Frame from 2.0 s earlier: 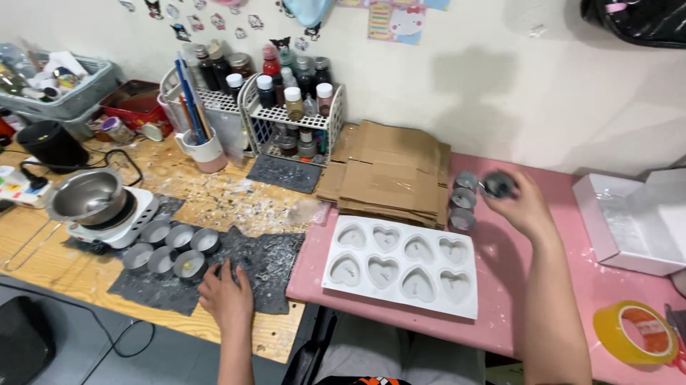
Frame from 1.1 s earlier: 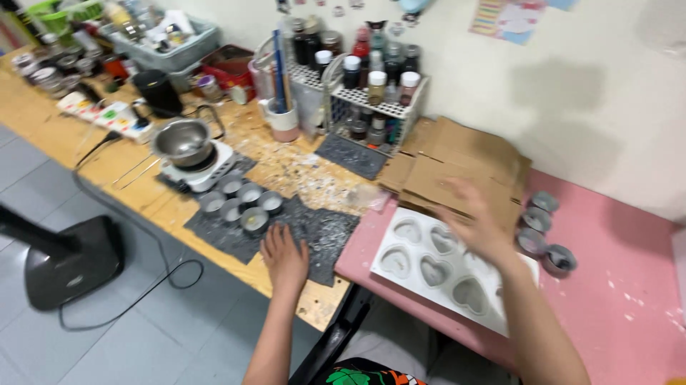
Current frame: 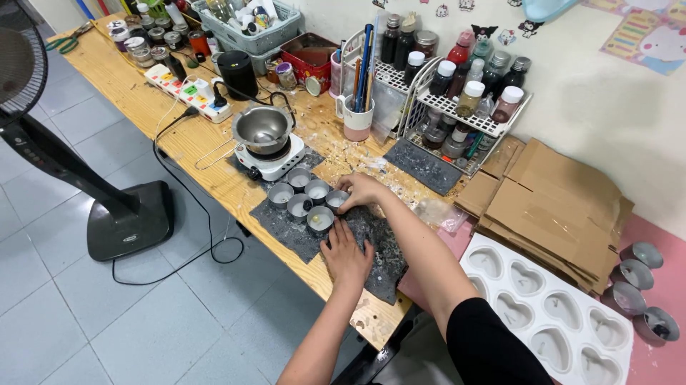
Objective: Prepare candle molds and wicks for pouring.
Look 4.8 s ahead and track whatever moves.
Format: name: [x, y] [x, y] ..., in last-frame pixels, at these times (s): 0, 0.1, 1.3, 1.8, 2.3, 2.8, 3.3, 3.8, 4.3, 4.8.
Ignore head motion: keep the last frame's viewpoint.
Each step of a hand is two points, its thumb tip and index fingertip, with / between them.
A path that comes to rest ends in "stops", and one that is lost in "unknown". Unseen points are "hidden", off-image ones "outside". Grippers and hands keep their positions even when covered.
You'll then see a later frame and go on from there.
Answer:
small gray metal cup: [338, 200] [338, 200] [339, 183] [432, 149] outside [665, 307] [660, 301] [655, 296] stops
small gray metal cup with yellow residue: [319, 220] [319, 220] [319, 220] [319, 220] [319, 220] [319, 220] [319, 220] [316, 214] [320, 216] [329, 205]
left hand: [365, 241]/[339, 219] [364, 241]/[339, 219] [364, 237]/[338, 217] [365, 240]/[343, 218] [367, 237]/[346, 212] [369, 238]/[359, 210] [360, 245]/[350, 219] [344, 242]/[303, 224] stops
right hand: [342, 212]/[338, 191] [340, 213]/[336, 194] [341, 181]/[343, 182] [426, 166]/[431, 159] [671, 301]/outside [646, 302]/[681, 293] [661, 257]/[674, 249] [319, 228]/[320, 211] [320, 214]/[325, 214] [333, 199]/[337, 204]

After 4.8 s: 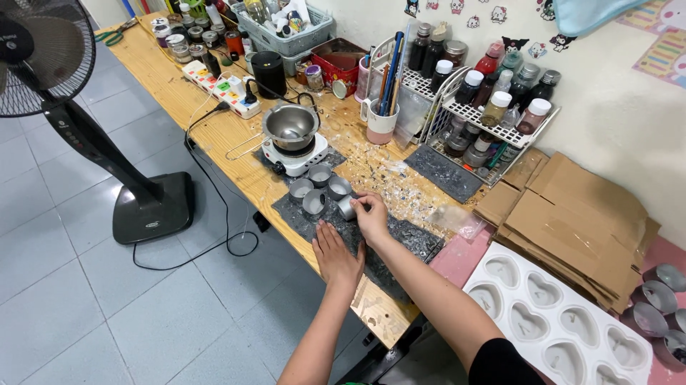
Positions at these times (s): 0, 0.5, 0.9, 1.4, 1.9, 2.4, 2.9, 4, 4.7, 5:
small gray metal cup with yellow residue: [348, 206] [478, 201] outside [677, 295] outside stops
small gray metal cup: [339, 187] [339, 187] [339, 187] [339, 187] [339, 187] [333, 189] [332, 187] [344, 167] [546, 262] [681, 348]
left hand: [362, 241]/[326, 224] [359, 243]/[338, 219] [358, 241]/[343, 218] [357, 241]/[340, 219] [360, 236]/[342, 214] [363, 230]/[333, 205] [366, 228]/[331, 200] [360, 228]/[332, 206] [348, 223]/[331, 206] [345, 221]/[335, 203]
right hand: [353, 201]/[356, 206] [484, 206]/[489, 207] outside [685, 282]/outside [609, 214]/[622, 195] [340, 204]/[340, 172] [332, 199]/[336, 197] [352, 160]/[353, 160] [521, 281]/[574, 244] [635, 351]/outside

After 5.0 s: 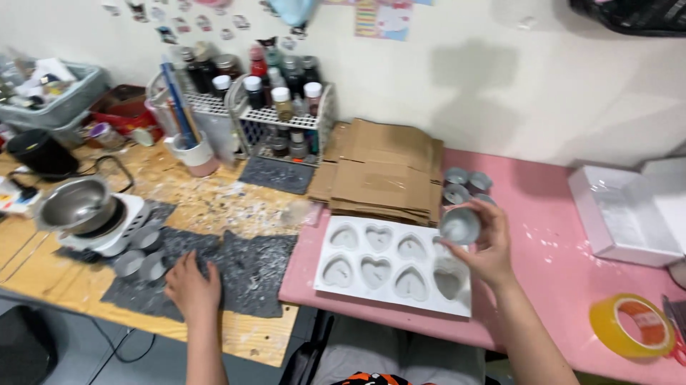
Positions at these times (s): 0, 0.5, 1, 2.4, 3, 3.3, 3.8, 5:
small gray metal cup: [460, 226] [518, 225] [510, 228] stops
small gray metal cup with black spot: [154, 266] [154, 266] [154, 266] [160, 258] [264, 206] [390, 226] [541, 232] [487, 213]
left hand: [210, 264]/[192, 253] [261, 263]/[251, 246] [209, 283]/[196, 285] [197, 281]/[168, 267] [187, 283]/[153, 279] [187, 284]/[155, 277] [250, 274]/[234, 260] [199, 282]/[173, 277]
right hand: [443, 243]/[471, 203] [503, 228]/[529, 210] [465, 208]/[487, 180] [164, 263]/[169, 262] [271, 220]/[277, 200] [387, 245]/[399, 209] [521, 241]/[547, 219] [358, 183]/[358, 164]

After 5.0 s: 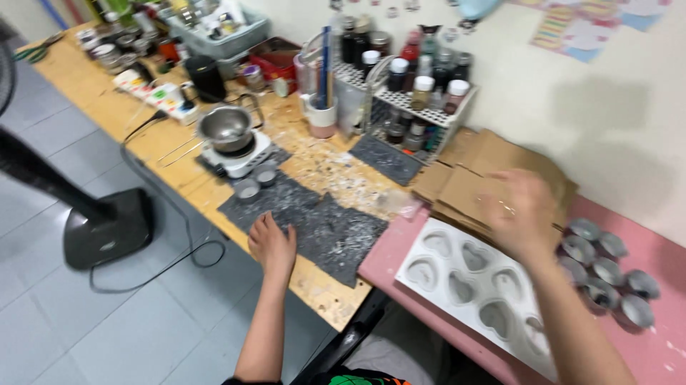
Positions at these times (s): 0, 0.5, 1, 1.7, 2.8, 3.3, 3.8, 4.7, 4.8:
small gray metal cup: [265, 174] [273, 177] [279, 173] [282, 170] [304, 201] stops
small gray metal cup: [248, 189] [248, 189] [248, 189] [248, 189] [248, 189] [253, 194] [260, 185] [390, 221] [415, 246]
left hand: [291, 226]/[273, 213] [291, 207]/[278, 192] [300, 203]/[279, 200] [299, 203]/[275, 195] [282, 221]/[263, 211] [280, 215]/[254, 206] [279, 216]/[253, 204] [310, 219]/[283, 196] [315, 224]/[290, 195]
right hand: [484, 195]/[493, 176] [280, 192]/[282, 163] [277, 187]/[279, 165] [278, 174]/[284, 162] [279, 205]/[277, 172] [261, 206]/[264, 205] [267, 189]/[270, 185] [398, 234]/[400, 229] [420, 267]/[423, 261]

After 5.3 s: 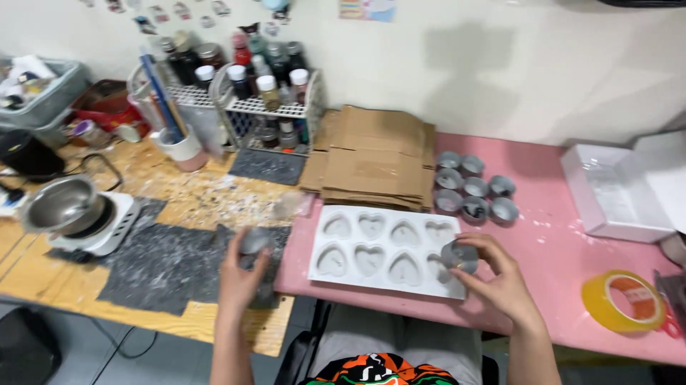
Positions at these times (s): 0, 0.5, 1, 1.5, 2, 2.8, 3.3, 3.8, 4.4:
small gray metal cup: [254, 244] [483, 192] [508, 162] [504, 174] [501, 168] stops
small gray metal cup: [459, 257] [564, 203] [538, 208] [521, 208] [527, 215] [532, 207] stops
left hand: [269, 252]/[249, 226] [490, 210]/[491, 178] [516, 175]/[507, 144] [510, 175]/[501, 158] [511, 199]/[514, 183] [425, 260]/[422, 229] [329, 228]/[318, 219] [329, 226]/[327, 216] [329, 222]/[333, 215]
right hand: [454, 273]/[459, 244] [553, 203]/[587, 188] [536, 202]/[563, 192] [542, 207]/[551, 190] [555, 211]/[552, 195] [538, 201]/[552, 187] [462, 233]/[465, 237] [460, 246]/[461, 237] [469, 248]/[467, 233]

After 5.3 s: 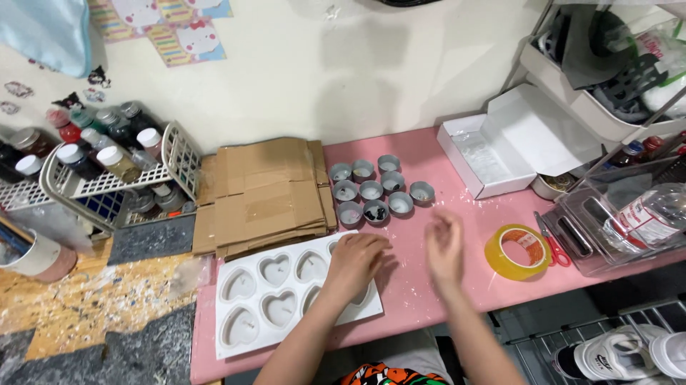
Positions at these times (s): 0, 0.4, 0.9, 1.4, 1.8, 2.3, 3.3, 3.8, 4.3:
small clear plastic bag: hidden [481, 150] [485, 145] [423, 226] [402, 247] [370, 257] stops
left hand: [381, 255]/[388, 244] [390, 268]/[391, 261] [389, 271]/[391, 263] [382, 254]/[381, 242] [360, 236]/[358, 219] [321, 266]/[321, 253] [337, 250]/[330, 246] [340, 253]/[337, 245] [341, 252]/[337, 249]
right hand: [429, 226]/[436, 212] [478, 166]/[501, 151] [501, 137]/[503, 134] [452, 220]/[452, 210] [426, 233]/[425, 224] [397, 251]/[391, 226] [359, 234]/[359, 233] [360, 235]/[360, 235] [351, 243]/[350, 230]

